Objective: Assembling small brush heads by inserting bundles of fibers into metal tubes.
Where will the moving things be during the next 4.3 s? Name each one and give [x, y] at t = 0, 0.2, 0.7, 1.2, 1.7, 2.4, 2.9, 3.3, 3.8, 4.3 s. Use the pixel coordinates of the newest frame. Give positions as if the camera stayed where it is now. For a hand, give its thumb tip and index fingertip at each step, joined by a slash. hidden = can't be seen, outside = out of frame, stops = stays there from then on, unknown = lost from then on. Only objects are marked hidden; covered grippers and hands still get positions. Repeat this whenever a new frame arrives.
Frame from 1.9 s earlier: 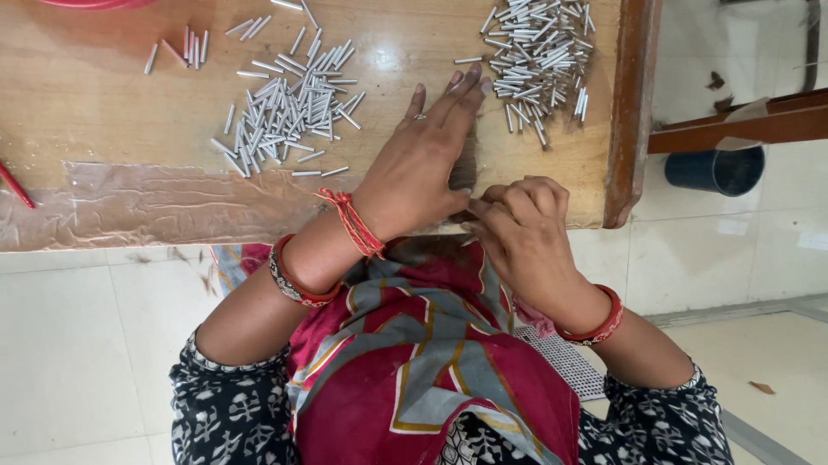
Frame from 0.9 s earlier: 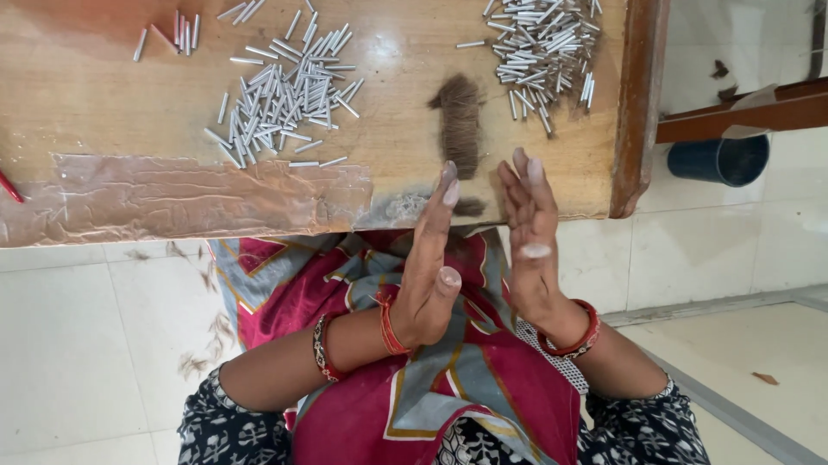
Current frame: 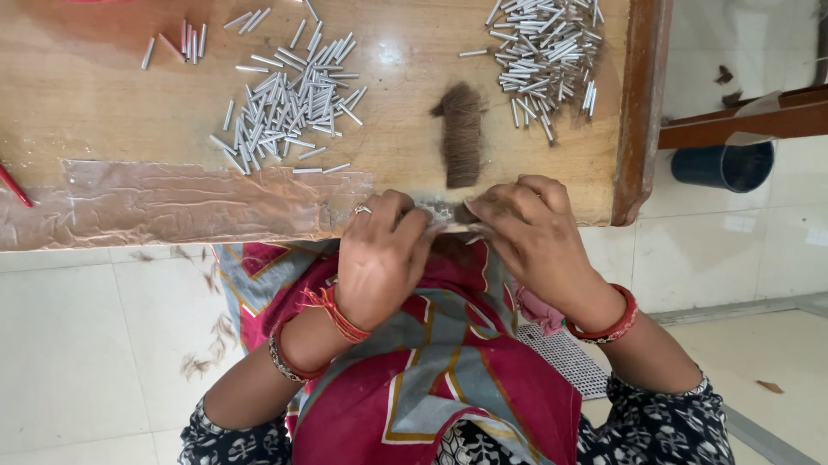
small silver metal tube: [336, 169] [336, 169] [336, 169] [336, 169] [336, 169] [336, 169] [336, 169] [454, 229] [472, 247] [469, 239]
small tuft of brown fibers: [463, 213] [466, 218] [458, 231] [473, 235] [441, 221] [460, 245] [460, 243] [475, 235] [485, 234] [476, 237]
left hand: [433, 230]/[423, 222] [412, 225]/[401, 216] [444, 233]/[434, 222] [460, 245]/[458, 236] [446, 227]/[438, 220] [455, 252]/[461, 248] [346, 175]/[337, 169] [455, 241]/[466, 221] [459, 240]/[459, 231] [453, 234]/[450, 221]
right hand: [487, 233]/[471, 203] [487, 233]/[474, 212] [481, 240]/[476, 224] [483, 258]/[479, 240] [491, 276]/[504, 259] [488, 259]/[470, 242] [481, 239]/[475, 231] [490, 248]/[489, 239] [487, 254]/[489, 242] [481, 246]/[480, 228]

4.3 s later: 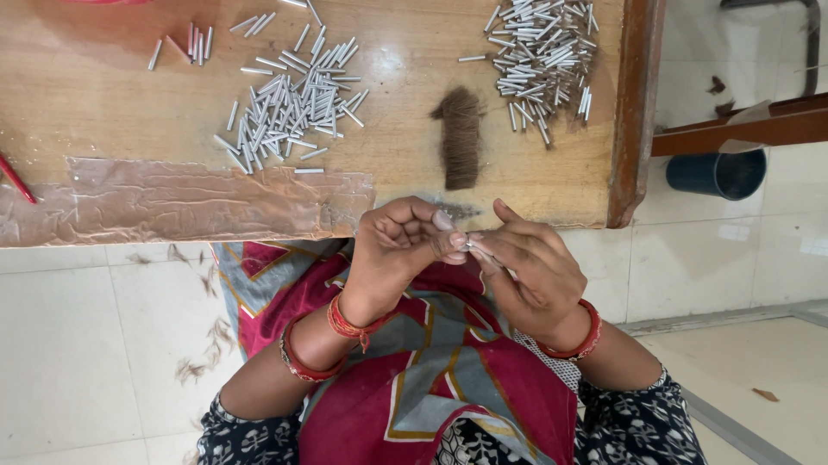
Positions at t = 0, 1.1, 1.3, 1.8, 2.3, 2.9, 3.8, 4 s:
pile of brown fibers: [459, 138] [459, 138] [459, 138] [459, 138] [456, 137] [456, 159] stops
small silver metal tube: [467, 242] [463, 239] [466, 250] [520, 150] stops
left hand: [451, 238]/[448, 225] [455, 246]/[449, 231] [455, 248]/[453, 239] [412, 160]/[420, 127] [434, 158]/[423, 103] [432, 202]/[428, 133] [480, 179]/[442, 92] [462, 190]/[472, 121]
right hand: [479, 250]/[477, 232] [485, 257]/[473, 238] [486, 262]/[473, 240] [496, 197]/[518, 138] [458, 192]/[446, 82] [463, 220]/[456, 144] [488, 226]/[486, 192] [506, 234]/[475, 215]

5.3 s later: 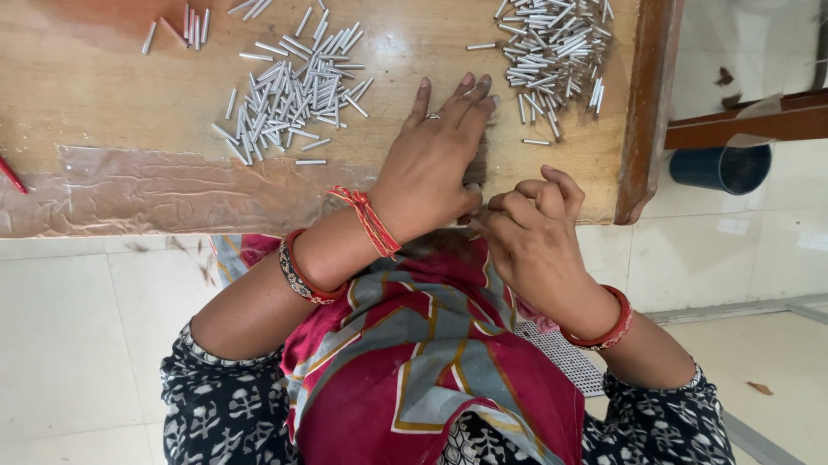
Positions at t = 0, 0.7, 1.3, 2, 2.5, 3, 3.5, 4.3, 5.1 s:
small silver metal tube: [310, 161] [310, 161] [310, 161] [310, 161] [310, 161] [456, 216] [492, 242] [482, 229] [479, 244]
small tuft of brown fibers: [474, 218] [464, 225] [471, 231] [480, 235] [478, 226] [488, 233] [503, 231] [487, 227] hidden
left hand: [470, 196]/[488, 101] [436, 208]/[424, 187] [462, 245]/[460, 244] [319, 166]/[310, 150] [297, 139]/[296, 138] [454, 229]/[464, 204] [474, 236]/[473, 226] [465, 224]/[463, 212] [468, 241]/[462, 233]
right hand: [488, 232]/[478, 220] [482, 233]/[476, 219] [481, 257]/[478, 228] [498, 242]/[495, 226] [501, 228]/[499, 217] [506, 246]/[502, 236] [504, 253]/[507, 241] [496, 238]/[492, 216] [495, 256]/[486, 235]

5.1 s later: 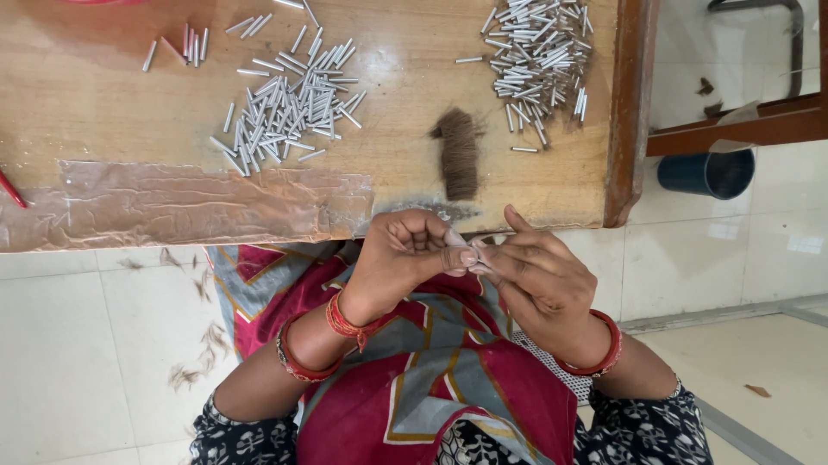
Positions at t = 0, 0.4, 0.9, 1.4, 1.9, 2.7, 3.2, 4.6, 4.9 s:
small silver metal tube: [474, 256] [502, 199] hidden hidden hidden [511, 188] stops
small silver metal tube: [301, 145] [301, 145] [301, 145] [301, 145] [301, 145] [301, 145] [301, 145] [469, 257] [466, 250]
small tuft of brown fibers: hidden hidden hidden [471, 221] [470, 226] [464, 243] [469, 249] [481, 240] [474, 243]
left hand: [464, 253]/[457, 245] [457, 182]/[457, 132] [462, 195]/[474, 143] [462, 201]/[477, 131] [472, 198]/[481, 128] [455, 251]/[448, 242] [463, 258]/[466, 258] [454, 248]/[454, 238] [452, 243]/[445, 233]
right hand: [490, 267]/[480, 248] [513, 226]/[494, 204] [504, 233]/[476, 215] [477, 222]/[475, 213] [482, 238]/[480, 223] [475, 261]/[472, 248] [482, 263]/[473, 247] [484, 259]/[484, 251] [476, 253]/[474, 238]

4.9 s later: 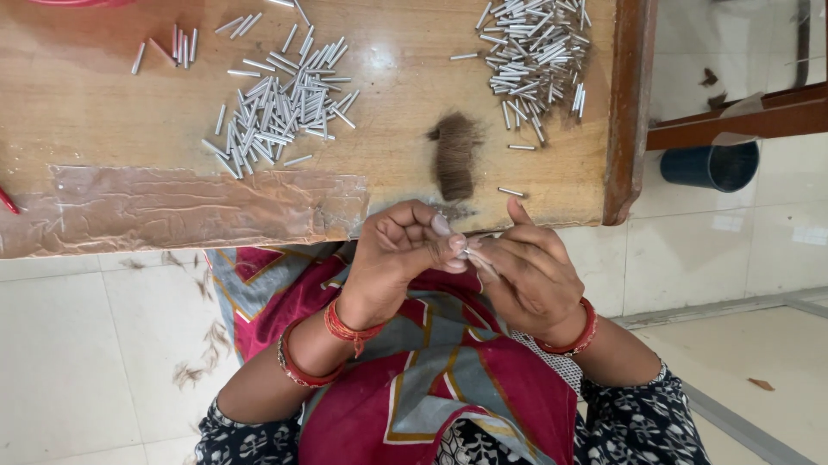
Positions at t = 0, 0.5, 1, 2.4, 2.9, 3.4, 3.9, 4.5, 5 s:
pile of brown fibers: [454, 156] [454, 156] [454, 156] [454, 171] [460, 177] [456, 157] stops
small silver metal tube: [467, 252] [466, 241] [463, 239] hidden hidden [509, 191] stops
left hand: [453, 245]/[446, 234] [449, 239]/[447, 226] [452, 244]/[441, 228] [433, 205]/[427, 139] [434, 209]/[429, 135] [457, 192]/[409, 117] [460, 198]/[469, 88] [456, 209]/[473, 97] [461, 215]/[472, 104]
right hand: [477, 254]/[475, 239] [480, 252]/[472, 234] [479, 258]/[472, 238] [471, 191]/[459, 175] [530, 218]/[499, 121] [487, 227]/[486, 194] [501, 236]/[469, 220] [483, 236]/[470, 225] [483, 238]/[474, 228]

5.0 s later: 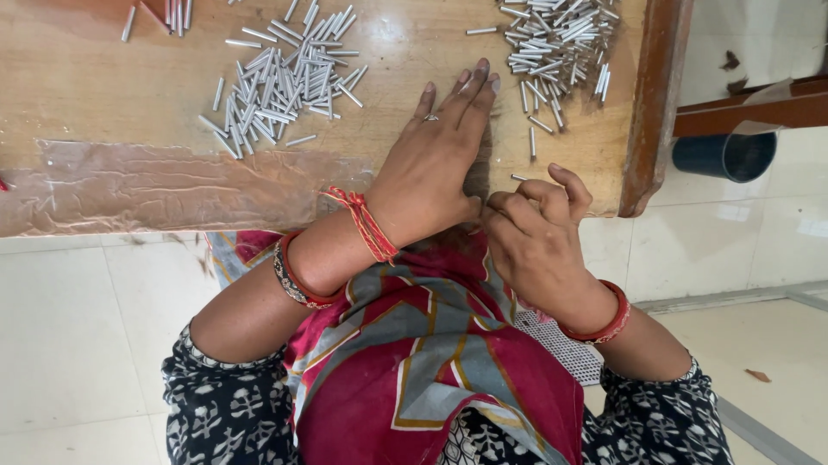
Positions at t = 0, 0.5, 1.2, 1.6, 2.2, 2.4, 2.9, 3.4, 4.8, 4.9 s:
small silver metal tube: [301, 139] [301, 139] [301, 139] [301, 139] [396, 190] [425, 205] [492, 241] [499, 241] [497, 197] [527, 153]
small tuft of brown fibers: [480, 217] [475, 215] [476, 226] [480, 225] [484, 230] [481, 231] [499, 231] [497, 229] [477, 192] hidden
left hand: [471, 200]/[488, 81] [470, 198]/[494, 83] [467, 240]/[461, 227] [473, 240]/[470, 238] [326, 149]/[321, 138] [334, 152]/[325, 133] [474, 231]/[473, 220] [471, 232]/[471, 223] [456, 203]/[460, 183] [435, 194]/[442, 155]
right hand: [492, 224]/[484, 213] [490, 223]/[480, 206] [487, 244]/[485, 230] [487, 252]/[487, 223] [508, 234]/[503, 223] [505, 239]/[498, 226] [501, 249]/[504, 237] [495, 245]/[498, 235] [510, 215]/[507, 201] [529, 178]/[531, 158]

